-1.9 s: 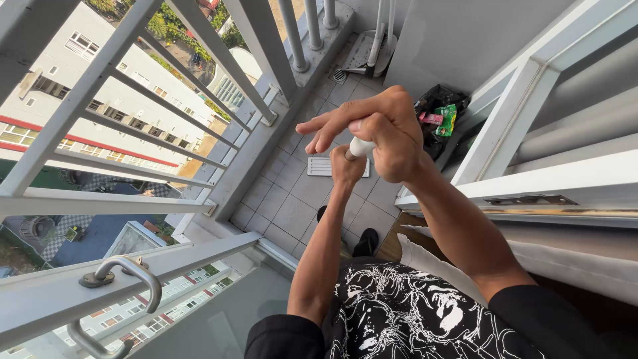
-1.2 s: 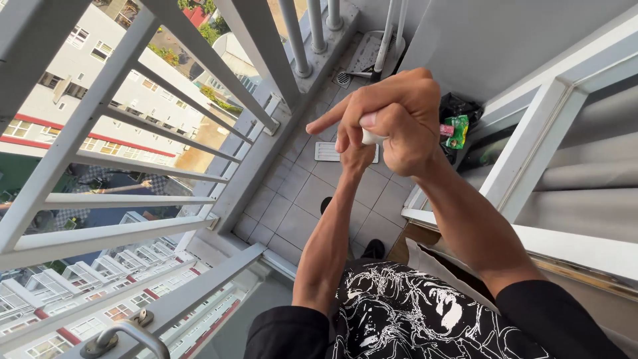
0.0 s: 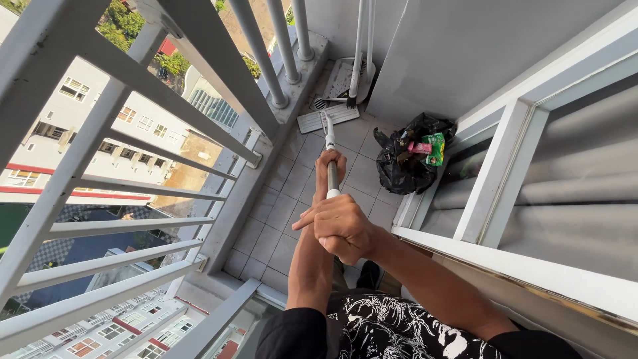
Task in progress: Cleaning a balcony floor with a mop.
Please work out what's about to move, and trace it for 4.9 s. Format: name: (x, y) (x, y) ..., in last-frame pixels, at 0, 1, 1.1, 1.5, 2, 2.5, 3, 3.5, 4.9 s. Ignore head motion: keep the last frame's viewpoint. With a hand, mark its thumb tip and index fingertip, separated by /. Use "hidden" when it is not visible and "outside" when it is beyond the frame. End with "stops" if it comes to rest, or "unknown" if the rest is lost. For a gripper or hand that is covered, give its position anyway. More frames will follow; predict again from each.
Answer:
white flat mop: (331, 152) (324, 165) (316, 175) (260, 251) (211, 279) (193, 284) (215, 240) (252, 189) (338, 91)
left hand: (342, 155)/(338, 161) (358, 156)/(348, 168) (361, 162)/(346, 177) (316, 220)/(308, 228) (246, 228)/(252, 247) (235, 232)/(240, 251) (262, 211)/(260, 222) (294, 172)/(292, 185) (367, 81)/(366, 73)
right hand: (325, 233)/(333, 239) (360, 252)/(360, 259) (356, 271)/(353, 277) (310, 284)/(293, 293) (204, 269)/(212, 276) (155, 269)/(162, 292) (204, 189)/(226, 207) (271, 122)/(277, 152) (375, 40)/(369, 76)

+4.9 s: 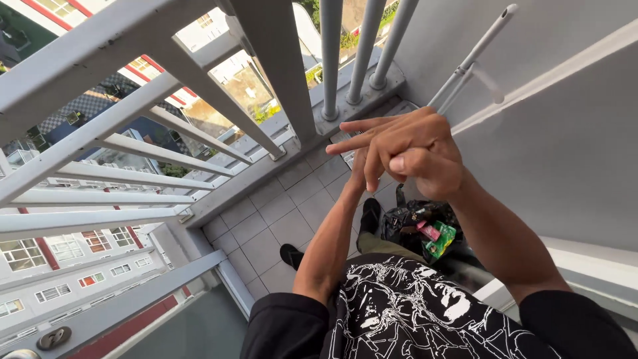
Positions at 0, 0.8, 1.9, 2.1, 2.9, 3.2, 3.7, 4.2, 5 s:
white flat mop: (359, 158) (323, 213) (391, 300) (401, 319) outside outside outside outside outside
left hand: (391, 147)/(393, 140) (327, 216)/(319, 164) (408, 312)/(414, 294) (413, 336)/(417, 316) outside outside outside outside outside
right hand: (400, 166)/(384, 185) (353, 197)/(356, 202) (395, 350)/(411, 355) outside outside outside outside outside outside

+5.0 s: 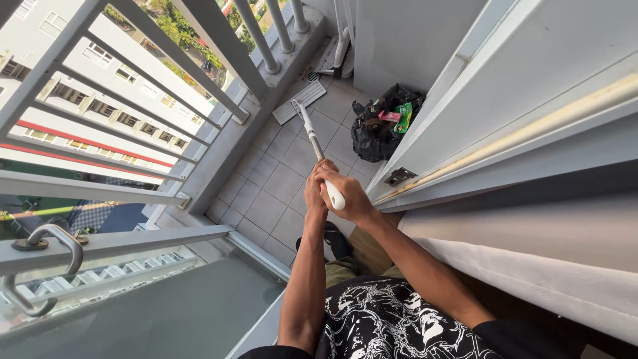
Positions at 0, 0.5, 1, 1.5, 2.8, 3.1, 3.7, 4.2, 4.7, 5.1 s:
white flat mop: (315, 145) (316, 176) (321, 181) (310, 206) (292, 181) (293, 186) (287, 195) (286, 199) (280, 212) (273, 187)
left hand: (329, 169)/(332, 165) (345, 195)/(336, 193) (344, 195)/(344, 196) (338, 210)/(335, 218) (322, 188)/(323, 187) (318, 180)/(319, 188) (319, 185)/(319, 199) (320, 185)/(319, 197) (327, 191)/(317, 206) (311, 173)/(307, 188)
right hand: (320, 186)/(316, 176) (328, 221)/(320, 205) (340, 232)/(330, 215) (321, 255)/(319, 227) (312, 231)/(305, 207) (314, 218)/(306, 196) (310, 232)/(304, 201) (311, 222)/(302, 198) (308, 248)/(298, 217) (296, 216)/(283, 193)

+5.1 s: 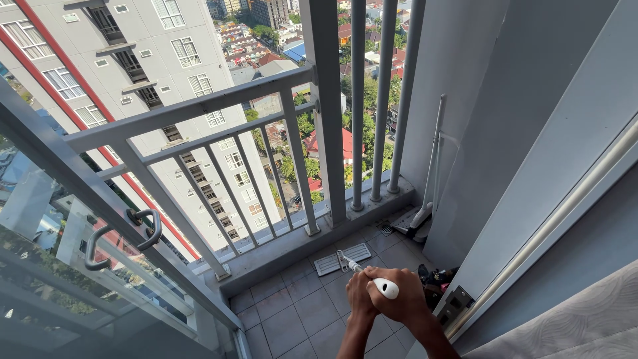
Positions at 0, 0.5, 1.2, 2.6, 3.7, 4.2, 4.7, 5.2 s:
white flat mop: (357, 269) (366, 283) (380, 279) (352, 294) (328, 311) (320, 311) (318, 323) (317, 310)
left hand: (383, 279)/(377, 290) (387, 293)/(385, 313) (404, 307)/(401, 303) (394, 332)/(383, 327) (367, 340)/(357, 339) (364, 340)/(359, 329) (364, 338)/(359, 326) (362, 347)/(355, 341)
right hand: (373, 284)/(367, 268) (379, 317)/(380, 304) (390, 313)/(389, 297) (369, 314)/(363, 307) (339, 328)/(330, 317) (326, 335)/(317, 330) (326, 350)/(315, 345) (325, 349)/(314, 340)

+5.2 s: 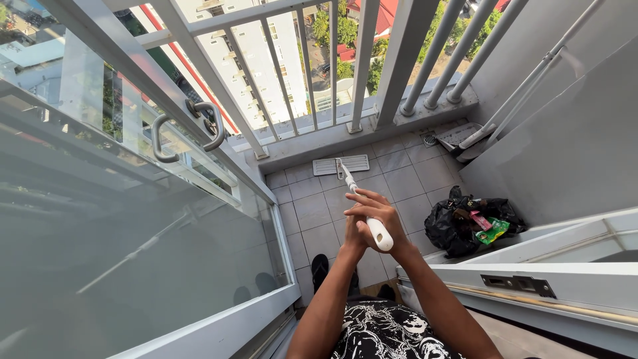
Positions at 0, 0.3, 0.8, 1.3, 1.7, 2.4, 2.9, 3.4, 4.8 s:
white flat mop: (353, 186) (353, 196) (352, 202) (351, 193) (349, 201) (342, 198) (336, 204) (323, 213) (382, 284)
left hand: (387, 225)/(381, 219) (377, 223)/(377, 216) (388, 227)/(381, 213) (383, 225)/(372, 216) (386, 229)/(375, 222) (379, 227)/(370, 209) (374, 235)/(367, 216) (365, 248)/(363, 233) (405, 313)/(405, 313)
right hand: (359, 224)/(348, 214) (352, 235)/(344, 220) (357, 234)/(351, 227) (358, 228)/(348, 210) (365, 232)/(351, 213) (349, 235)/(336, 222) (337, 255)/(335, 224) (320, 263)/(313, 254) outside/(393, 358)

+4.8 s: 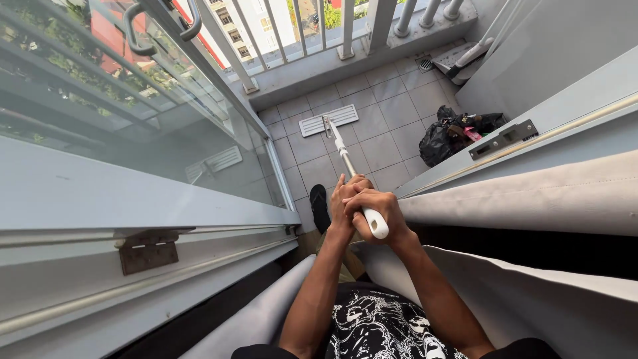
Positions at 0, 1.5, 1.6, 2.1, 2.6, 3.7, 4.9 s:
white flat mop: (346, 159) (344, 158) (346, 164) (347, 172) (346, 146) stops
left hand: (370, 191)/(370, 191) (361, 189)/(362, 191) (364, 198)/(364, 198) (371, 203)/(371, 204) (360, 179)/(360, 179) (367, 184)/(366, 184) (366, 186)/(366, 186)
right hand: (358, 216)/(350, 213) (349, 211)/(342, 208) (350, 221)/(344, 216) (355, 224)/(348, 221) (343, 201)/(337, 196) stops

